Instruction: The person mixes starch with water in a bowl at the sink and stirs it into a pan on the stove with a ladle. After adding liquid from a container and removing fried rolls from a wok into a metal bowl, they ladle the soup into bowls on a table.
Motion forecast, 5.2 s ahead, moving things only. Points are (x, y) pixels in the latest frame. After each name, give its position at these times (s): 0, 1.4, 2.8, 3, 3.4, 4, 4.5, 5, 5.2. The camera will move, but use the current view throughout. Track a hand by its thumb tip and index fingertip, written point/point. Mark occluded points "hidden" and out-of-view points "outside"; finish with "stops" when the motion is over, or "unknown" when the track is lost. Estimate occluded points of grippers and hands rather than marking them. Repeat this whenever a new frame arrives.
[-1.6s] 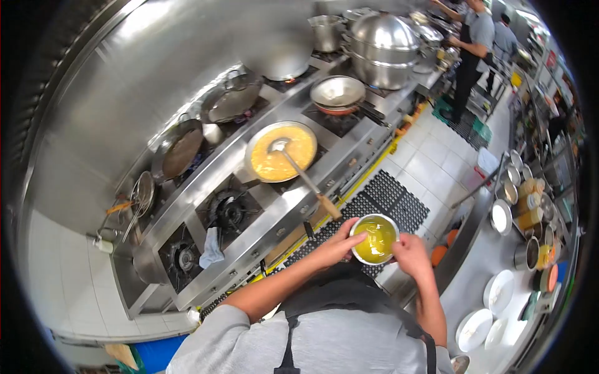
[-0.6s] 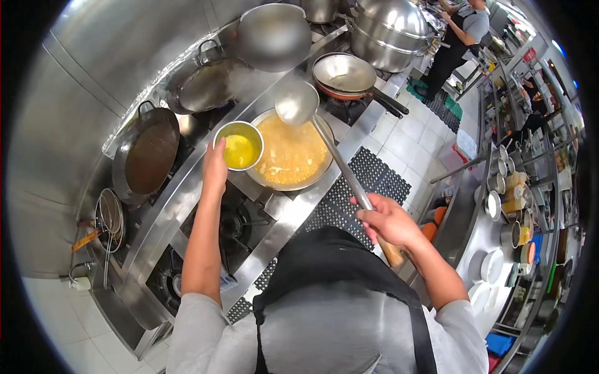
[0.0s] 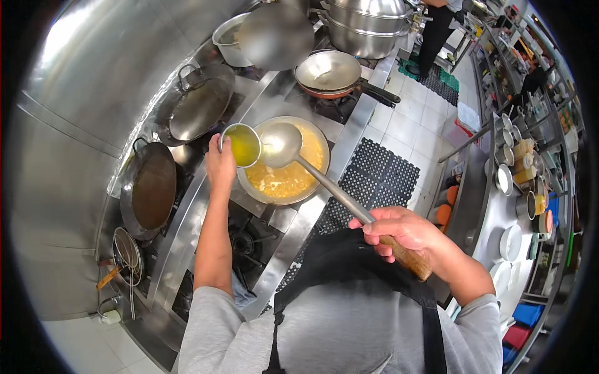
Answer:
small metal cup of yellow liquid: (240, 146) (225, 138) (226, 149) (225, 152) (216, 161) (207, 166) (225, 156) (272, 150) (334, 155)
long metal ladle with wooden handle: (339, 194) (341, 176) (336, 181) (326, 175) (339, 182) (310, 184) (327, 177) (327, 178) (354, 193)
left hand: (226, 138)/(218, 136) (209, 134)/(217, 135) (209, 144)/(216, 144) (207, 147)/(216, 146) (198, 160)/(205, 159) (190, 162)/(199, 161) (208, 152)/(216, 152) (253, 136)/(265, 139) (323, 133)/(329, 140)
right hand: (366, 229)/(356, 228) (370, 214)/(359, 209) (370, 201)/(355, 202) (351, 195)/(341, 195) (370, 209)/(362, 205) (338, 209)/(330, 205) (353, 212)/(348, 207) (345, 206)/(347, 189) (363, 194)/(370, 185)

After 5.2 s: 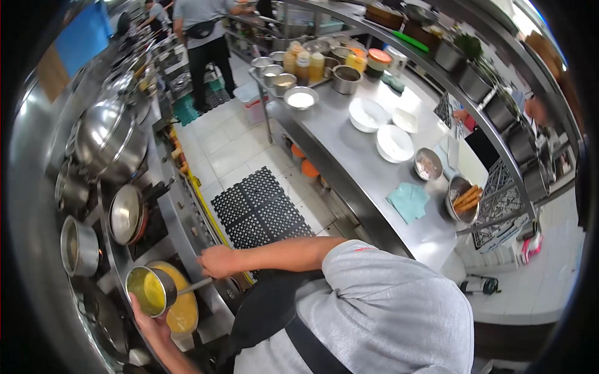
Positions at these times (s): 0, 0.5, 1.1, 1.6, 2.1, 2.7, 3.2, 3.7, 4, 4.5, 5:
small metal cup of yellow liquid: (151, 291) (272, 193) (336, 92) (330, 94) stops
teal cloth: (408, 201) (408, 201) (408, 201) (408, 201) (408, 201) (409, 203) (405, 203) (402, 203) (418, 222) stops
left hand: (130, 293)/(142, 285) (250, 180)/(261, 183) (303, 154)/(308, 167) (286, 133)/(290, 143) (308, 155)/(313, 162) (422, 207)/(425, 199) (424, 211)/(419, 208) (422, 217)/(421, 202) (435, 247)/(437, 227) (372, 333)/(362, 320) outside
right hand: (205, 273)/(204, 261) (293, 184)/(298, 185) (351, 98)/(352, 104) (336, 99)/(338, 104) (346, 179)/(348, 186) (407, 304)/(407, 306) (425, 341)/(423, 341) (418, 357)/(414, 360) (423, 351)/(420, 354) (429, 326)/(428, 329) (396, 302)/(398, 305)

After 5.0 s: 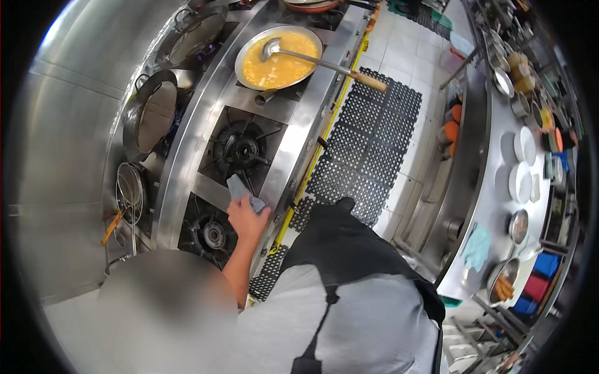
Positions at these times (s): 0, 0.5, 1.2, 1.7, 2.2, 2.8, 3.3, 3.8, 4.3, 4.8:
grey cloth: (243, 193) (252, 191) (299, 105) (264, 133) (243, 175) (241, 183) (263, 138) (259, 112) (251, 91) (242, 82)
left hand: (262, 210)/(251, 196) (243, 202)/(240, 193) (256, 132)/(279, 122) (230, 148)/(260, 133) (200, 187)/(227, 172) (196, 199)/(224, 177) (220, 139)/(258, 133) (238, 104)/(267, 112) (251, 100)/(262, 100) (259, 88)/(273, 87)
right hand: (398, 275)/(396, 279) (391, 169)/(389, 171) (323, 91)/(308, 98) (302, 113)/(298, 122) (330, 111)/(330, 116) (323, 115)/(325, 108) (306, 121)/(299, 140) (290, 120)/(289, 119) (274, 95)/(278, 90) (263, 105)/(262, 99)

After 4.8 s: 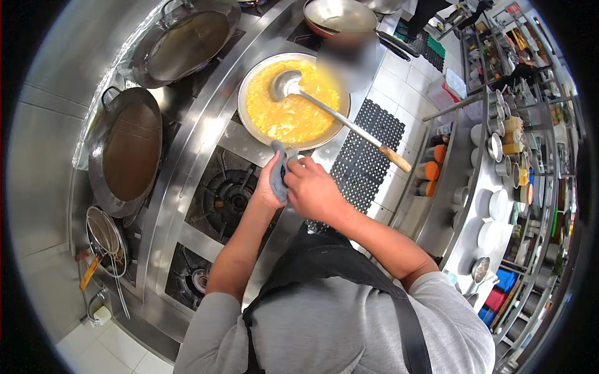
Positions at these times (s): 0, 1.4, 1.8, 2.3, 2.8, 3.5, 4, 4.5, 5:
long metal ladle with wooden handle: (342, 119) (348, 130) (342, 132) (324, 148) (327, 161) (337, 139) (331, 152) (338, 163) (347, 141)
grey cloth: (280, 174) (309, 185) (310, 187) (308, 183) (308, 182) (315, 176) (313, 179) stops
left hand: (278, 153)/(296, 154) (307, 167)/(309, 169) (310, 170)/(311, 172) (309, 165)/(310, 168) (311, 163)/(310, 166) (312, 159)/(315, 162) (314, 160)/(316, 163) stops
right hand: (294, 192)/(293, 184) (375, 192)/(379, 183) (360, 185)/(363, 181) (349, 193)/(343, 190) (368, 215)/(367, 205) (366, 191)/(367, 180) (360, 189)/(350, 189) (371, 214)/(371, 202) (377, 191)/(377, 183)

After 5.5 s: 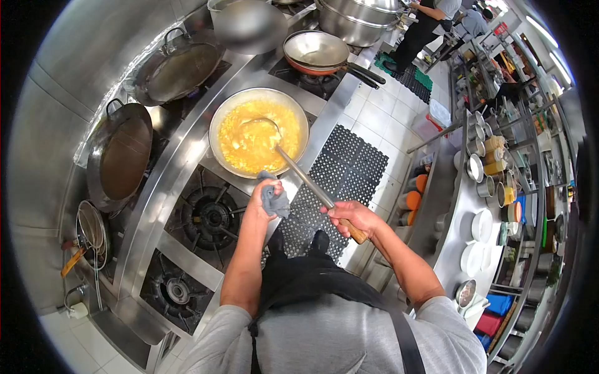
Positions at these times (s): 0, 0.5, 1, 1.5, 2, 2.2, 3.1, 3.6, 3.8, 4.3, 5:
long metal ladle with wooden handle: (305, 180) (313, 180) (312, 149) (318, 171) (296, 182) (285, 168) (294, 162) (294, 162) (289, 155) (294, 141) (274, 166)
left hand: (275, 180)/(276, 184) (274, 181)/(274, 186) (273, 181)/(274, 184) (274, 181)/(276, 184) (273, 179)/(277, 183) (272, 178)/(278, 181) (265, 168)/(276, 175) (275, 172)/(280, 174) (269, 172)/(279, 173) (267, 179)/(268, 181) (267, 177)/(269, 179)
right hand: (331, 214)/(324, 212) (345, 227)/(345, 214) (341, 195)/(342, 183) (339, 209)/(339, 212) (319, 202)/(309, 208) (305, 187)/(297, 193) (320, 180)/(318, 177) (312, 179)/(309, 187) (315, 190)/(319, 185) (312, 190)/(317, 182) (294, 193)/(288, 199)

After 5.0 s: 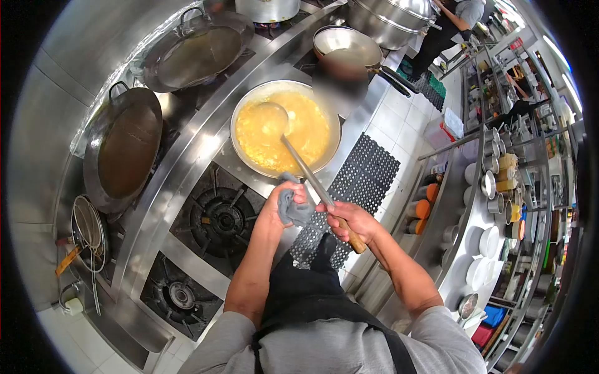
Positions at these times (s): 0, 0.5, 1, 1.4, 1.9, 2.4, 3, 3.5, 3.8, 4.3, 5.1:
long metal ladle with wooden handle: (309, 176) (343, 186) (340, 167) (324, 195) (396, 258) (454, 310) (472, 327) (495, 310) (503, 306) (503, 310) (498, 301)
steel wok of yellow soup: (285, 130) (291, 131) (287, 135) (288, 136) (335, 169) (435, 244) (472, 276) (488, 260) (494, 257) (496, 251) (497, 253)
grey cloth: (294, 206) (289, 208) (285, 214) (280, 217) (305, 258) (385, 307) (435, 311) (460, 279) (470, 271) (475, 268) (477, 265)
left hand: (296, 185)/(298, 187) (291, 189)/(292, 193) (289, 194)/(293, 196) (286, 199)/(291, 200) (316, 241)/(320, 240) (396, 290)/(399, 291) (444, 303)/(443, 305) (465, 277)/(463, 280) (475, 270)/(472, 273) (479, 265)/(477, 268) (481, 262)/(479, 266)
right hand: (330, 207)/(320, 212) (361, 239)/(354, 234) (351, 216)/(352, 208) (338, 235)/(329, 233) (408, 286)/(388, 288) (438, 340)/(438, 333) (463, 344)/(457, 340) (485, 329)/(483, 322) (494, 326)/(493, 317) (493, 326)/(491, 321) (483, 320)/(481, 313)

